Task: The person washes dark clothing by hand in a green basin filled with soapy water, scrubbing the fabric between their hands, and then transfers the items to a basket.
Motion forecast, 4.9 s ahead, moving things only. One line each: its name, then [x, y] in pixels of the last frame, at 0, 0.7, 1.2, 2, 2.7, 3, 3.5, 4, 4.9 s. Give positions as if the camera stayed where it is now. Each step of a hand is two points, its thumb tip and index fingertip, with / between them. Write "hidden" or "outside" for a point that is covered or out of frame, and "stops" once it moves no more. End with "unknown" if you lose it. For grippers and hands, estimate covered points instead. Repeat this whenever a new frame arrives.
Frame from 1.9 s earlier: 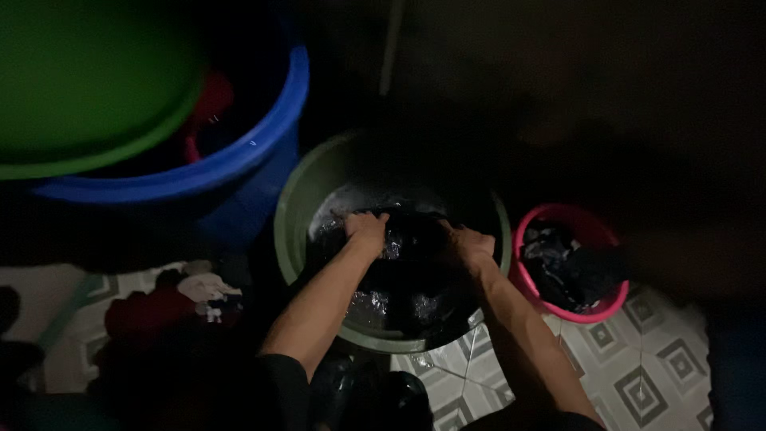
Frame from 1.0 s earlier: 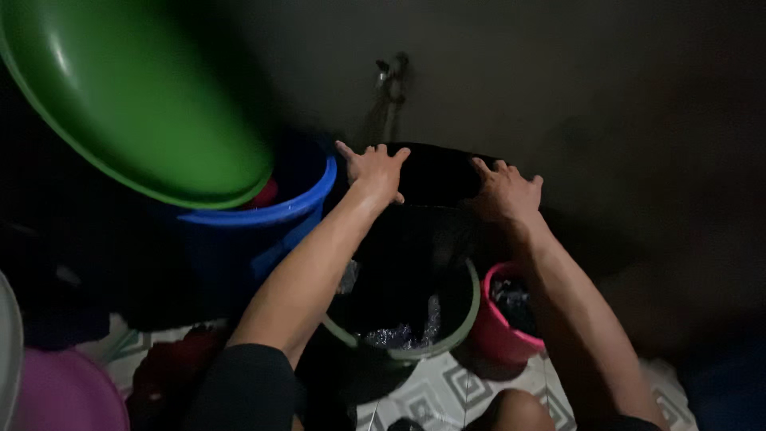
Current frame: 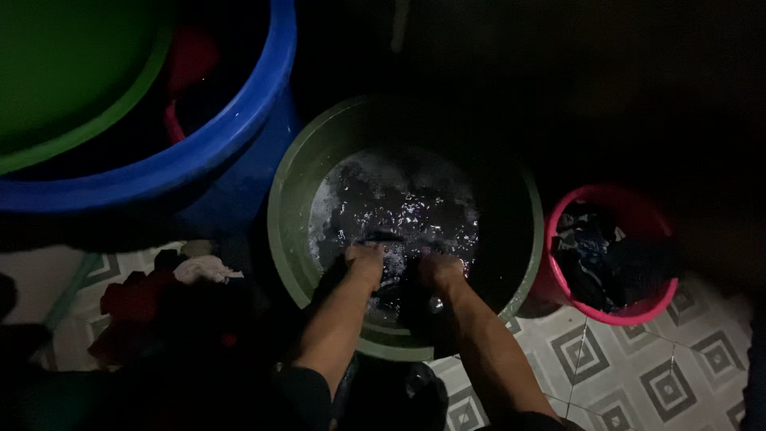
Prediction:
wet black garment: [403, 266] [434, 242] [405, 245] [412, 248] [412, 240] [409, 258] [407, 241] [399, 237] [405, 249]
left hand: [374, 290]/[379, 243] [377, 188]/[377, 174] [459, 261]/[457, 247] [409, 222]/[418, 223] [454, 259]/[443, 249] [402, 219]/[424, 226] [453, 263]/[430, 235] [407, 224]/[411, 226] [390, 213]/[401, 211]
right hand: [423, 276]/[432, 277] [554, 218]/[553, 190] [451, 216]/[443, 226] [428, 244]/[433, 245] [435, 233]/[432, 206] [402, 301]/[405, 277] [425, 233]/[428, 213] [408, 244]/[421, 247] [400, 237]/[408, 239]

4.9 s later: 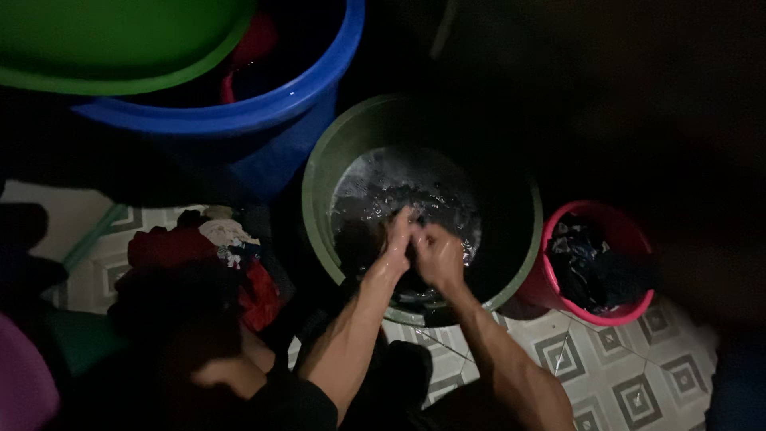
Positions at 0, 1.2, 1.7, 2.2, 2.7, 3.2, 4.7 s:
left hand: [405, 211]/[414, 213] [438, 247]/[425, 223] [408, 224]/[420, 233] [451, 269]/[434, 243] [410, 225]/[415, 213] [416, 225]/[416, 232] [410, 233]/[397, 231]
right hand: [413, 229]/[419, 234] [444, 221]/[436, 217] [398, 270]/[404, 260] [434, 237]/[439, 217] [393, 273]/[408, 250] [435, 216]/[445, 214] [421, 227]/[421, 242]

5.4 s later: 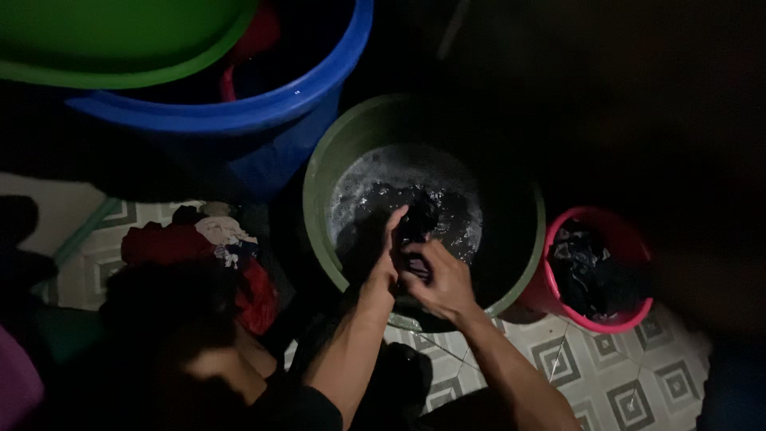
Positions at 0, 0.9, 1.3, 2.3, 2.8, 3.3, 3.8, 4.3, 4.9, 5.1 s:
wet black garment: [415, 236] [418, 259] [422, 249] [413, 239] [418, 250] [431, 255] [420, 255] [422, 256] [416, 256] [421, 247]
left hand: [402, 207]/[419, 220] [413, 220]/[434, 228] [421, 236]/[413, 224] [448, 275]/[434, 257] [409, 216]/[425, 229] [411, 227]/[416, 237] [411, 216]/[443, 233] [427, 246]/[418, 231] [411, 235]/[417, 234] [424, 242]/[404, 225]
right hand: [414, 278]/[411, 248] [411, 287]/[412, 269] [432, 228]/[434, 230] [431, 239]/[440, 220] [404, 278]/[411, 262] [443, 223]/[454, 221] [418, 285]/[415, 267] [428, 232]/[433, 223] [429, 233]/[421, 242] [440, 230]/[431, 229]

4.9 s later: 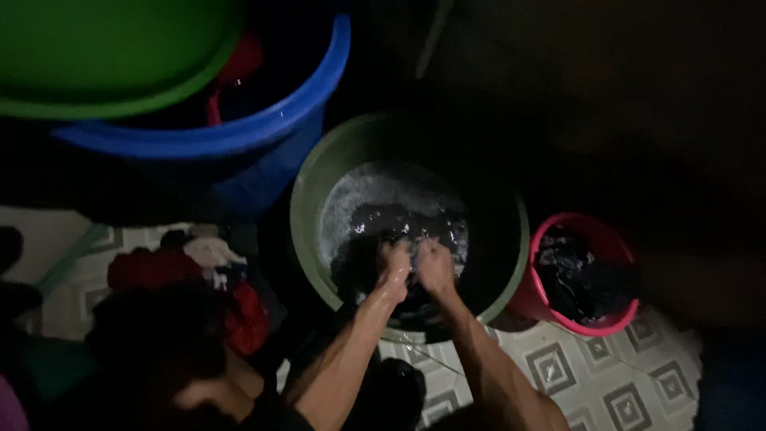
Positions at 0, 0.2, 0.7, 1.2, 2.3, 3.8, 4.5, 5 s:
wet black garment: [410, 263] [415, 254] [408, 259] [416, 257] [426, 255] [402, 256] [407, 260] [424, 254]
left hand: [405, 243]/[411, 242] [418, 250]/[398, 234] [402, 233]/[421, 240] [401, 232]/[421, 241] [416, 240]/[423, 242] [409, 243]/[418, 250] [397, 226]/[416, 237] [423, 251]/[408, 242]
right hand: [422, 241]/[415, 250] [433, 237]/[425, 236] [392, 288]/[406, 262] [411, 271]/[414, 228] [439, 230]/[432, 222] [411, 250]/[418, 251] [418, 278]/[408, 256] [443, 224]/[447, 220]

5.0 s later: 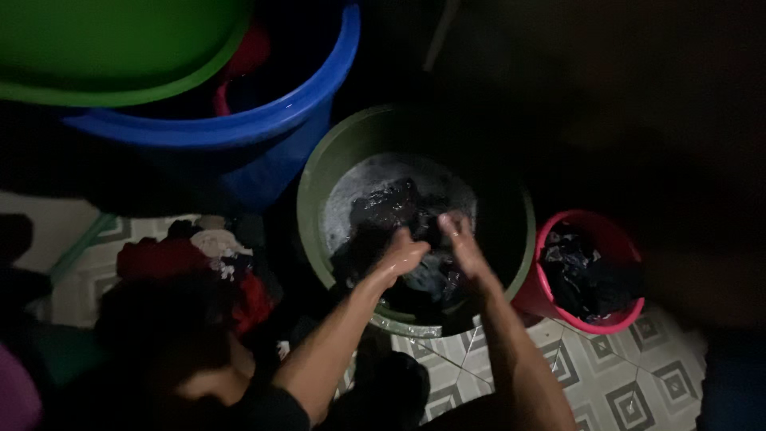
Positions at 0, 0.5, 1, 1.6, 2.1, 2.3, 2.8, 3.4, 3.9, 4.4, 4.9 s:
wet black garment: [426, 248] [417, 256] [413, 247] [408, 247] [418, 253] [408, 263] [411, 241] [414, 252] [413, 236] [410, 251] [416, 252]
left hand: [425, 245]/[410, 236] [395, 236]/[431, 242] [406, 229]/[400, 234] [403, 228]/[389, 233] [403, 233]/[425, 242] [406, 230]/[423, 239] [440, 263]/[421, 235] [412, 231]/[393, 231] [390, 207]/[417, 216] [403, 219]/[397, 221] [402, 227]/[426, 233]
right hand: [445, 218]/[449, 214] [429, 258]/[428, 225] [432, 232]/[428, 244] [423, 232]/[420, 247] [431, 255]/[430, 220] [395, 286]/[406, 266] [421, 230]/[431, 217] [420, 228]/[420, 235] [431, 248]/[433, 214] [419, 221]/[426, 225] [427, 241]/[422, 227]

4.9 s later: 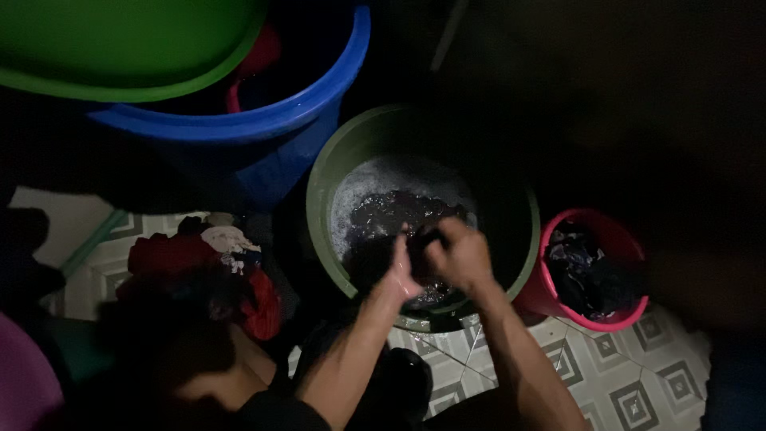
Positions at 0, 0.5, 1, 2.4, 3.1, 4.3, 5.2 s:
wet black garment: [421, 254] [428, 238] [417, 252] [428, 245] [428, 248] [412, 252] [411, 251]
left hand: [407, 229]/[431, 235] [425, 230]/[419, 222] [417, 220]/[431, 232] [426, 244]/[430, 224] [410, 243]/[416, 250] [402, 220]/[419, 230] [406, 232]/[422, 238]
right hand: [433, 244]/[428, 230] [445, 221]/[431, 223] [408, 274]/[412, 262] [446, 223]/[451, 210] [436, 242]/[441, 226] [411, 275]/[408, 246] [424, 257]/[409, 228]

